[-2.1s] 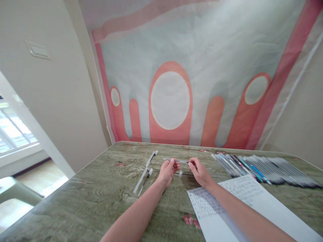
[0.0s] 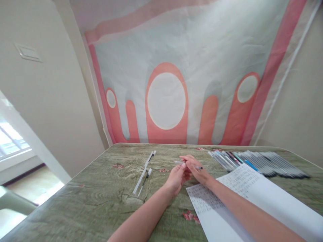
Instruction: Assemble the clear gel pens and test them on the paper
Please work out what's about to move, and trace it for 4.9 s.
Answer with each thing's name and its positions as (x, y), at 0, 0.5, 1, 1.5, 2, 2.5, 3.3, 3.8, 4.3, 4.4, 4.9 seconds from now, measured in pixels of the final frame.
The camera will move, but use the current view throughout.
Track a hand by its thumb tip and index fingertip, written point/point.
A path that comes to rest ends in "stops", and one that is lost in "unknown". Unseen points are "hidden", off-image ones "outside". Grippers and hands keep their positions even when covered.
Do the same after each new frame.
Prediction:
clear gel pen: (189, 165) (214, 147) (270, 182) (271, 188) (269, 188) (269, 189) (269, 188) (270, 188) (270, 188) (272, 187) (243, 177)
white paper sheet with handwriting: (245, 207) (247, 212) (239, 213) (244, 214) stops
left hand: (185, 164)/(190, 169) outside/(220, 196) (218, 232)/(216, 191) unknown
right hand: (189, 162)/(182, 159) (206, 144)/(203, 148) (248, 179)/(248, 183) (254, 188)/(258, 193) (253, 187)/(258, 194) (253, 188)/(258, 194) (253, 188)/(258, 194) (254, 188)/(258, 193) (254, 188)/(258, 193) (254, 188)/(258, 192) (231, 177)/(230, 178)

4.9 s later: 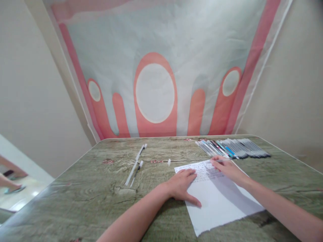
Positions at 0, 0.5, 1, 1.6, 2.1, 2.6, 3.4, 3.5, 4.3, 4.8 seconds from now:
clear gel pen: (222, 161) (189, 154) (189, 155) (188, 155) (186, 154) (184, 155) (182, 156) stops
left hand: (201, 209)/(200, 176) (201, 208)/(201, 178) (153, 165)/(154, 165) (160, 163)/(160, 166) (169, 157)/(168, 157) stops
right hand: (212, 162)/(212, 163) (186, 152)/(183, 153) (186, 153)/(183, 154) (186, 152)/(183, 154) (185, 154)/(185, 154) (185, 154)/(183, 155) (184, 155)/(181, 155) stops

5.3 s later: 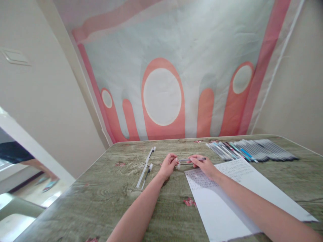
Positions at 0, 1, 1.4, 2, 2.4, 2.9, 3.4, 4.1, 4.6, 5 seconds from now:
translucent white pen cap: (179, 165) (179, 165) (179, 165) (179, 165) (179, 165) (179, 165) (179, 165) (179, 165) (178, 163) (171, 156)
left hand: (178, 159)/(177, 158) (177, 159)/(177, 157) (177, 158)/(177, 157) (177, 158)/(176, 157) (177, 158)/(177, 157) (178, 158)/(177, 158) (178, 159)/(178, 159) (177, 159)/(178, 158) (179, 163)/(180, 161) (171, 155)/(170, 154)

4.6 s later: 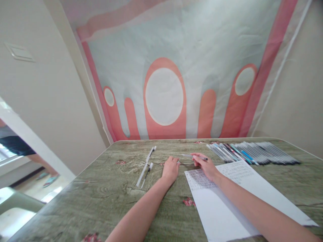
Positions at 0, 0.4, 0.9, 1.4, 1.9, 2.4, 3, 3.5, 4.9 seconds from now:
clear gel pen: (194, 157) (188, 158) (188, 158) (189, 159) (188, 159) (183, 162) (211, 151) (212, 151) (215, 155)
translucent white pen cap: (179, 163) (171, 156) (175, 156) (177, 156) (177, 154) (174, 155) (205, 145) (207, 146) hidden
left hand: (179, 163)/(180, 161) (171, 155)/(171, 154) (175, 156)/(174, 154) (177, 157)/(177, 154) (179, 158)/(176, 151) (178, 156)/(175, 152) (220, 218)/(219, 189) (219, 220)/(217, 191) (150, 173)/(154, 168)
right hand: (195, 157)/(192, 155) (195, 157)/(190, 157) (195, 157)/(190, 156) (194, 159)/(189, 156) (192, 161)/(186, 156) (188, 164)/(181, 161) (214, 155)/(213, 154) (216, 153)/(219, 153) (189, 158)/(189, 159)

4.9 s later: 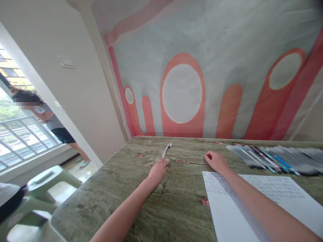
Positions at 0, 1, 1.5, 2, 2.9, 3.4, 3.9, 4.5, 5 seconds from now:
clear gel pen barrel: hidden hidden hidden hidden (181, 151) (165, 149) (167, 149) (182, 153) (183, 154)
thin pen ink refill: hidden hidden hidden hidden (192, 161) (187, 152) (187, 153) hidden hidden
small black pen end plug: (165, 158) (165, 158) (165, 158) (165, 158) (165, 158) (165, 158) (165, 158) (165, 158) (193, 166)
left hand: (167, 167)/(170, 162) (195, 165)/(199, 163) (192, 167)/(190, 159) (185, 169)/(185, 166) (186, 153)/(186, 153) (165, 148)/(167, 147) (169, 148)/(170, 147) (182, 151)/(183, 151) (182, 153)/(184, 152)
right hand: (206, 156)/(207, 158) (205, 157)/(206, 159) (200, 161)/(196, 159) (202, 162)/(194, 161) (197, 164)/(191, 160) (201, 160)/(195, 155) (202, 160)/(195, 155) (200, 159)/(195, 150) (194, 167)/(194, 165)

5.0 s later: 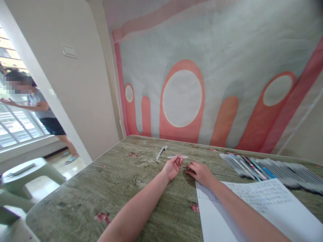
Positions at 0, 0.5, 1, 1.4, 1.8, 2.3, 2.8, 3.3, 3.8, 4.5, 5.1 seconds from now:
small black pen end plug: (187, 171) (190, 157) (190, 159) (190, 159) (192, 159) (191, 159) hidden hidden hidden hidden hidden
right hand: (188, 172)/(188, 170) (194, 162)/(189, 159) (194, 161)/(191, 159) (194, 161)/(191, 160) (194, 160)/(192, 158) (194, 161)/(191, 159) (196, 160)/(195, 166) (195, 160)/(193, 164) (196, 160)/(194, 162) (196, 160)/(194, 165) (196, 159)/(195, 167)

